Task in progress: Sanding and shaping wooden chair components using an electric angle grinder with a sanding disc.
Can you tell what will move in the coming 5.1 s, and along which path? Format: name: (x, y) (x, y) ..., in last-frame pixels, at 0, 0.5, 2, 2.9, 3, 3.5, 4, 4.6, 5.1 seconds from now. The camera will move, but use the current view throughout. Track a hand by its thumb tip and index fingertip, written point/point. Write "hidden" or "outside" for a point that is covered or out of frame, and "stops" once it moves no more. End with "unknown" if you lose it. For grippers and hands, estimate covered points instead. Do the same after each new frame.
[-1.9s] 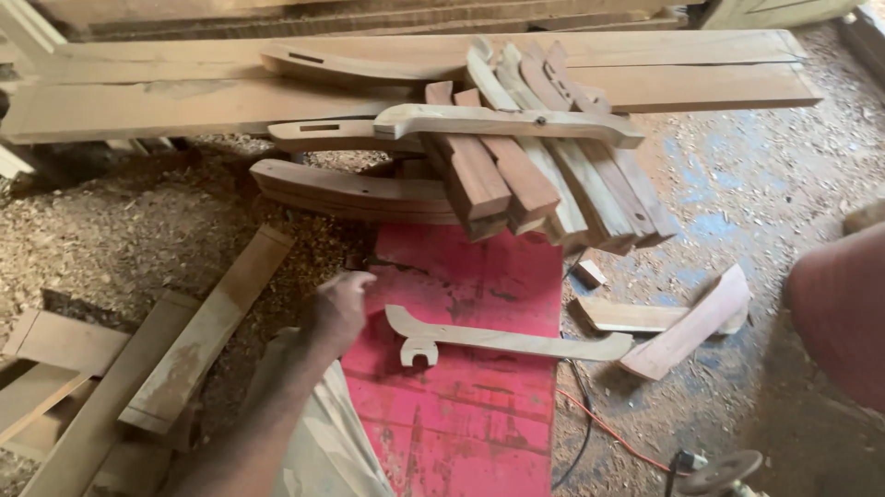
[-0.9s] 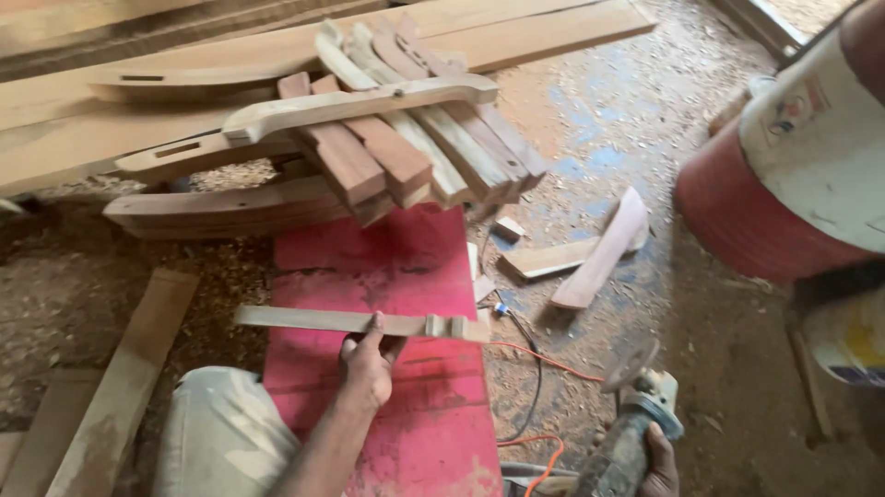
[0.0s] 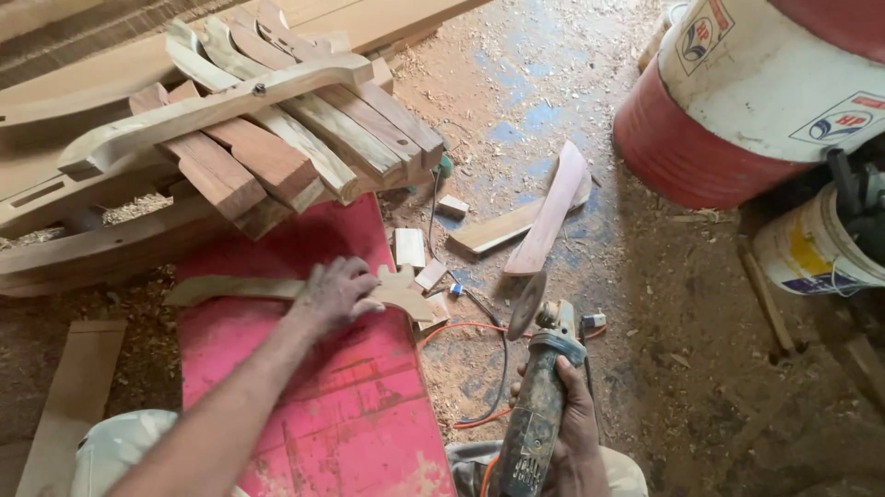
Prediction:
angle grinder with sanding disc: (541, 393) (597, 351) (507, 396) (478, 411) (478, 413) (486, 414) (498, 393) (529, 346) (524, 339)
left hand: (379, 313)/(373, 287) (378, 306)/(375, 283) (392, 313)/(380, 294) (383, 319)/(375, 298) (382, 320)/(373, 299) (386, 319)/(373, 301) (385, 321)/(369, 303) (384, 332)/(374, 308) (384, 332)/(374, 308)
right hand: (562, 361)/(531, 361) (658, 314)/(593, 298) (521, 376)/(493, 389) (487, 384)/(510, 351) (487, 383)/(523, 351) (496, 392)/(510, 373) (510, 374)/(495, 372) (518, 328)/(514, 342) (518, 325)/(514, 343)

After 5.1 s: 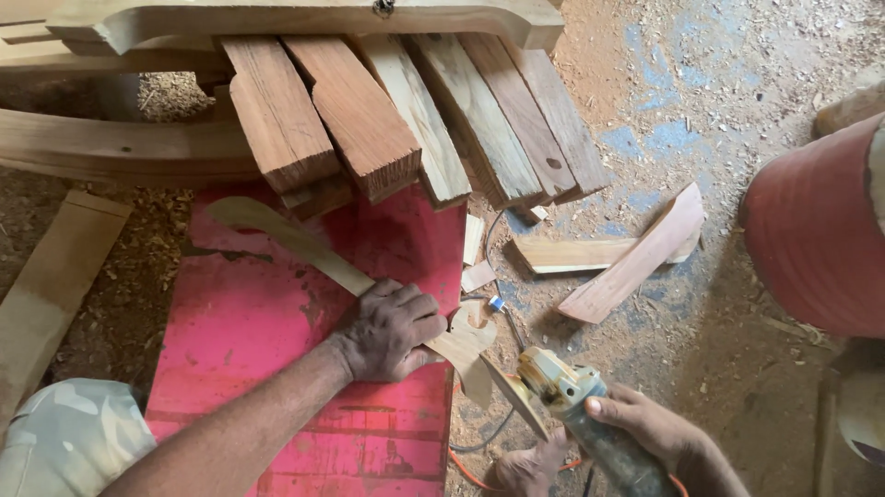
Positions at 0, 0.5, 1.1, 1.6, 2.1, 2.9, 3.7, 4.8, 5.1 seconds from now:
curved pale wooden chair part with notched end: (357, 283) (356, 286) (355, 278) (364, 286) (358, 283) (354, 280) (351, 281) (341, 286) (346, 303)
angle grinder with sanding disc: (589, 418) (550, 476) outside outside (581, 443) outside (572, 448) outside outside
left hand: (431, 365)/(430, 334) (433, 358)/(431, 331) (431, 351)/(436, 326) (443, 346)/(441, 323) (434, 348)/(437, 324) (428, 346)/(432, 321) (427, 353)/(427, 324) (422, 344)/(426, 326) (433, 366)/(428, 326)
right hand: (591, 404)/(570, 411) (563, 469)/(527, 458) outside (526, 496)/(485, 487) (574, 411)/(548, 416) outside/(501, 479) (576, 433)/(548, 442) outside outside/(544, 471)

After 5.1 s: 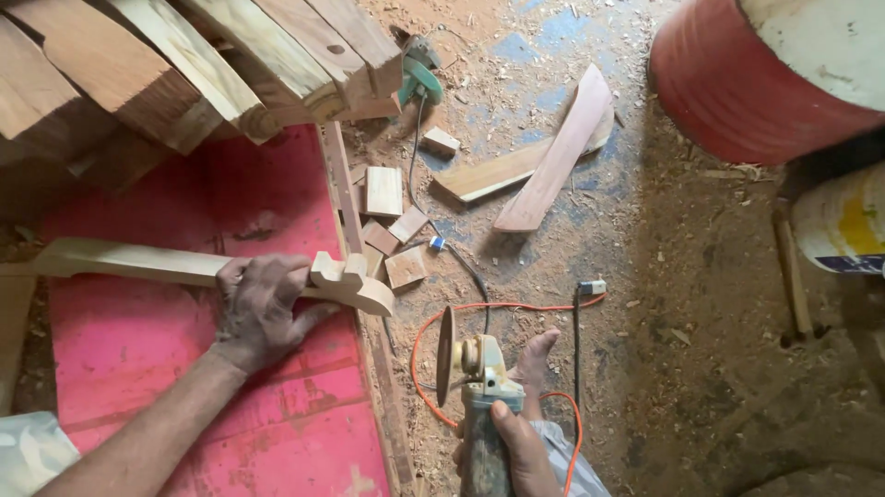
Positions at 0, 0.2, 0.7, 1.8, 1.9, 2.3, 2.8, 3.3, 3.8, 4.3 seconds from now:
curved pale wooden chair part with notched end: (214, 271) (219, 272) (227, 280) stops
angle grinder with sanding disc: (485, 418) (472, 409) (524, 359) (490, 320) (497, 322) (479, 321) (479, 330) stops
left hand: (337, 311)/(314, 273) (335, 309)/(312, 267) (339, 329)/(329, 286) (340, 322)/(328, 285) stops
right hand: (498, 398)/(483, 381) (484, 396)/(463, 402) (503, 363)/(502, 356) (462, 357)/(505, 329) (469, 358)/(509, 330) (458, 361)/(496, 326) (448, 368)/(486, 325) (444, 372)/(484, 334) stops

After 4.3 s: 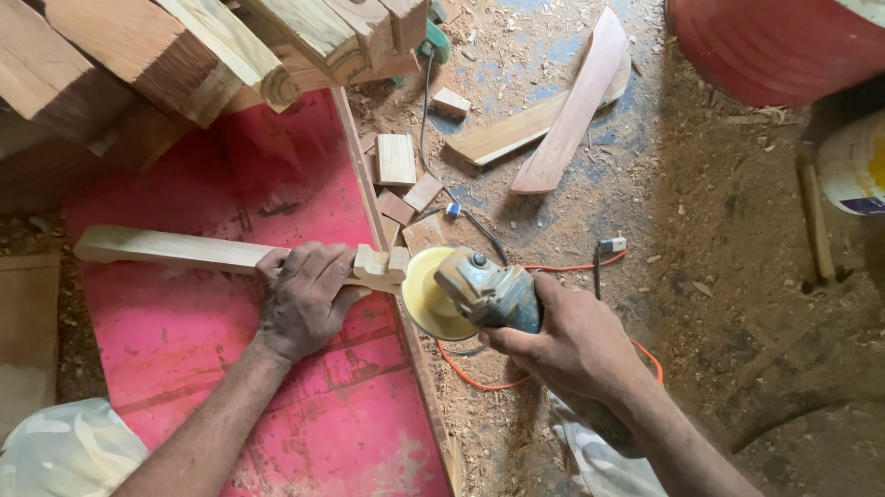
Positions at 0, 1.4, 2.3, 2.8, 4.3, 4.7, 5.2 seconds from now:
curved pale wooden chair part with notched end: (250, 258) (290, 249) (285, 255) stops
angle grinder with sanding disc: (516, 302) (543, 368) (526, 362) (497, 383) (492, 389) (531, 363) (559, 331)
left hand: (369, 291)/(354, 255) (378, 277)/(381, 243) (381, 279)/(380, 244) (373, 264)/(375, 232) (391, 254)/(381, 226) (380, 261)/(380, 234) (378, 272)/(378, 242)
right hand: (487, 337)/(524, 304) (551, 355)/(520, 355) (525, 350)/(494, 341) (506, 368)/(485, 361) (506, 374)/(479, 388) (540, 341)/(510, 350) (549, 314)/(532, 326)

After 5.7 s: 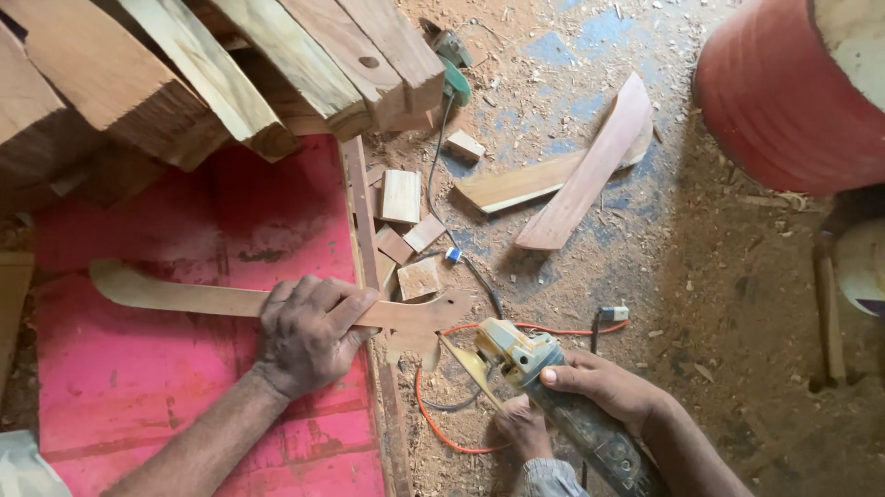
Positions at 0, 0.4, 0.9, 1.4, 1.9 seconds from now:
angle grinder with sanding disc: (556, 391) (563, 392) (545, 411) (555, 407) (517, 435)
right hand: (547, 374)/(527, 379) (554, 379)/(528, 381) (540, 394)/(522, 406) (550, 391)/(530, 399) (519, 429)/(489, 413)

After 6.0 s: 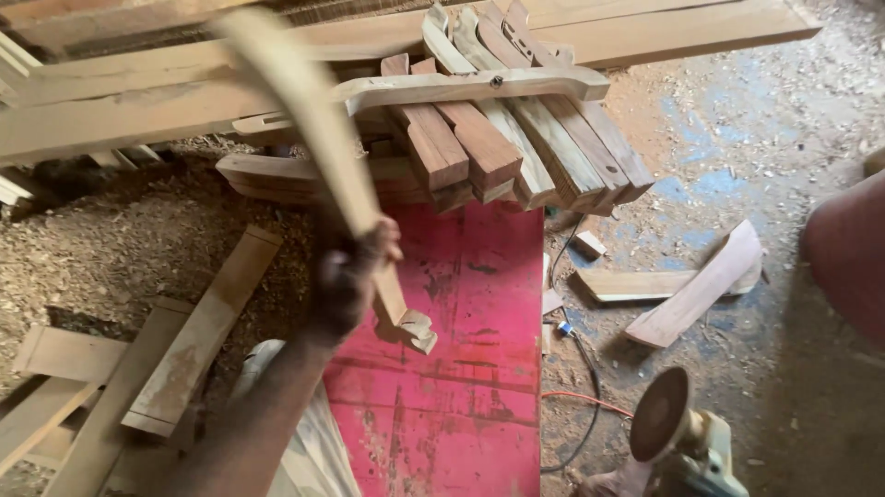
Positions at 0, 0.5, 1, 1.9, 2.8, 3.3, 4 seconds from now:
curved pale wooden chair part with notched end: (353, 200) (498, 288) (473, 294) (458, 292) (451, 292) (422, 274) (405, 262)
angle grinder with sanding disc: hidden (569, 417) (495, 364) (523, 390) (535, 389) (502, 378) (514, 388)
left hand: (379, 229)/(373, 210) (481, 302)/(493, 291) (461, 317)/(478, 294) (447, 313)/(464, 289) (437, 315)/(455, 290) (406, 288)/(438, 274) (382, 275)/(423, 261)

